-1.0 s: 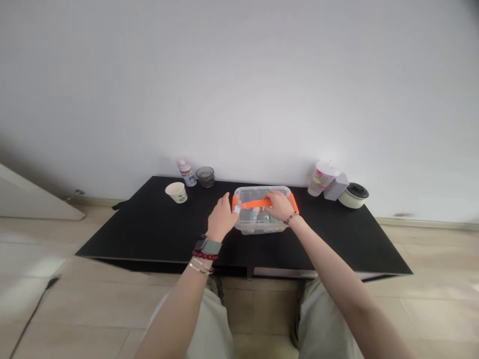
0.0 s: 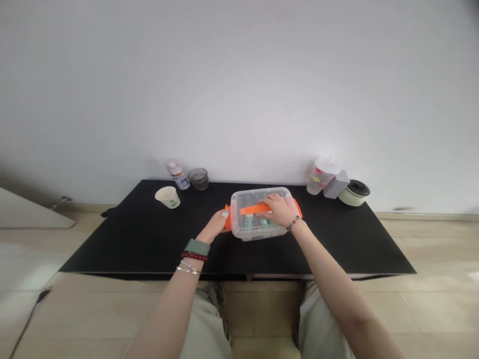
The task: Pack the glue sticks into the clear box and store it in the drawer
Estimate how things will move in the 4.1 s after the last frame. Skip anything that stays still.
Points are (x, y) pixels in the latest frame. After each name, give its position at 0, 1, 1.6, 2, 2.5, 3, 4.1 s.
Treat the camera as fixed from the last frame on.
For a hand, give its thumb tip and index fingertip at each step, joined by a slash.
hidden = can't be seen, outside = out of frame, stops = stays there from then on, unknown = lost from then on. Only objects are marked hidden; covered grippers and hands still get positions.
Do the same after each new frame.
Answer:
clear plastic box with orange latches: (261, 216) (242, 205) (238, 204) stops
clear lid with orange handle: (261, 208) (304, 212) stops
green and white glue stick: hidden (251, 202) (248, 206) (252, 185) (272, 236) (280, 248) (259, 221)
yellow glue stick: hidden (255, 200) (255, 200) (255, 200) (255, 200) (255, 200) (245, 197)
small white cap: hidden hidden hidden (259, 174) (280, 224) (309, 201) hidden
left hand: (231, 209)/(236, 214) (214, 215)/(217, 214) (241, 221)/(247, 216) (242, 218)/(242, 204) (275, 239)/(275, 237) (281, 246)/(279, 256) (258, 233)/(263, 226)
right hand: (255, 214)/(258, 205) (298, 205)/(303, 206) (246, 207)/(246, 202) (249, 186)/(251, 180) (271, 220)/(281, 229) (304, 198)/(301, 207) (243, 202)/(243, 195)

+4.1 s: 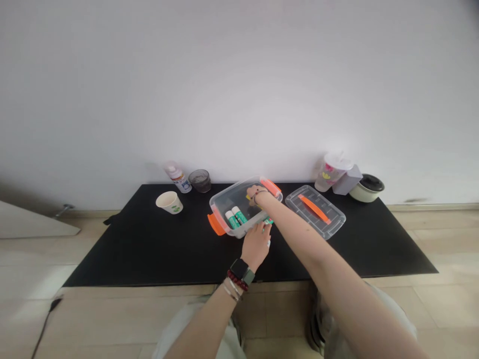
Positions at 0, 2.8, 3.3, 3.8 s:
green and white glue stick: (239, 215) (239, 215) (264, 226) (290, 237)
yellow glue stick: (251, 198) (302, 226) stops
left hand: (267, 236)/(271, 228) (280, 261)/(283, 253) (274, 260)/(275, 262) (290, 237)/(287, 234)
right hand: (249, 203)/(248, 196) (289, 205)/(292, 206) unknown

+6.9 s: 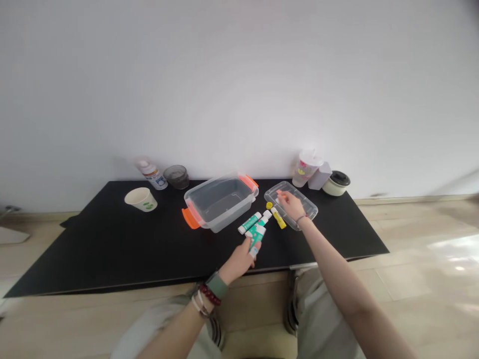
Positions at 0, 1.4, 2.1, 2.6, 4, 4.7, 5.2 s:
small white cap: (280, 194) (262, 197) stops
right hand: (283, 194)/(281, 198) (270, 233)/(270, 226) (275, 257)/(281, 254) (317, 358)/(314, 349) (301, 190)/(291, 213) (272, 208)/(278, 220) (269, 228)/(277, 230)

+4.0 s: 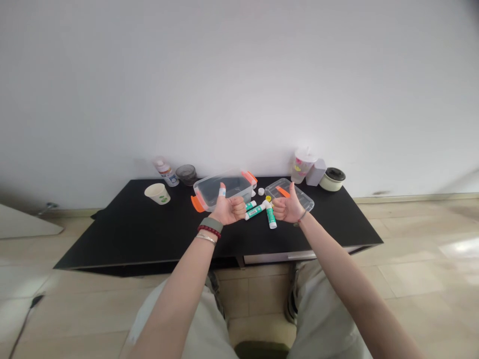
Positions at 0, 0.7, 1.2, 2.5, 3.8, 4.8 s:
green and white glue stick: (271, 216) (271, 216) (271, 217) (250, 228) (256, 224) (256, 222)
small white cap: (265, 203) (265, 203) (265, 203) (267, 201) (261, 215) hidden
left hand: (222, 184)/(232, 202) (253, 209)/(242, 220) (248, 234)/(244, 239) (260, 220)/(255, 225) (260, 225)/(262, 223) (263, 222)/(259, 221)
right hand: (293, 183)/(284, 203) (268, 200)/(274, 211) (267, 219)/(275, 222) (267, 204)/(267, 201) (260, 208)/(261, 217) (259, 208)/(260, 216)

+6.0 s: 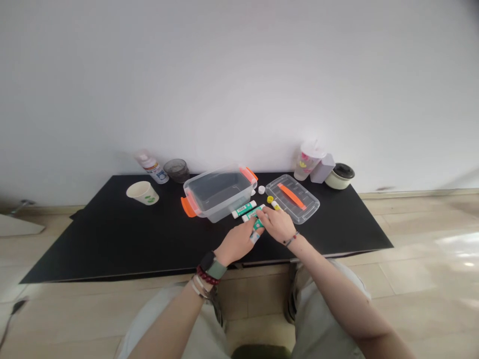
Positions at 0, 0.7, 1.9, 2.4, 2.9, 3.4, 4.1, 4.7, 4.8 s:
green and white glue stick: (251, 214) (251, 214) (251, 214) (251, 214) (251, 214) (255, 220) (250, 223) (252, 224) (254, 225)
green and white glue stick: (257, 226) (240, 202) hidden hidden (209, 208) stops
small white cap: hidden (245, 191) hidden hidden (204, 200) stops
small white cap: (261, 189) (261, 189) (261, 189) (261, 189) (261, 189) (261, 189) (265, 204) (268, 217) (266, 219)
left hand: (263, 229)/(261, 227) (243, 202)/(243, 195) (218, 208)/(216, 202) (224, 181)/(228, 178) (249, 234)/(256, 234) (252, 229)/(257, 215) (252, 230)/(251, 223) (257, 230)/(254, 221) (257, 232)/(254, 223)
right hand: (259, 212)/(263, 219) (269, 205)/(265, 204) (260, 215)/(259, 212) (271, 205)/(271, 205) (271, 212)/(263, 205) (264, 225)/(262, 218) (261, 194)/(262, 188) (267, 225)/(265, 218) (265, 228)/(263, 220)

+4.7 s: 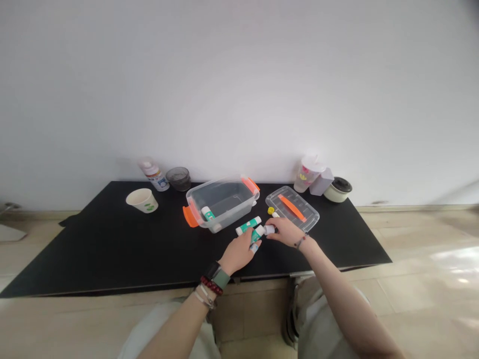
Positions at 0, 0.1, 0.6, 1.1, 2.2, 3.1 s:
green and white glue stick: (255, 236) (256, 238) (261, 241) (262, 242) (263, 244) (261, 238)
left hand: (258, 242)/(254, 233) (259, 244)/(255, 235) (264, 246)/(262, 240) (265, 247)/(261, 242) (270, 249)/(269, 249) (266, 241)/(262, 241)
right hand: (268, 238)/(266, 230) (266, 240)/(264, 232) (260, 232)/(265, 234) (263, 228)/(263, 236) (261, 229)/(263, 237) (260, 223)/(260, 228)

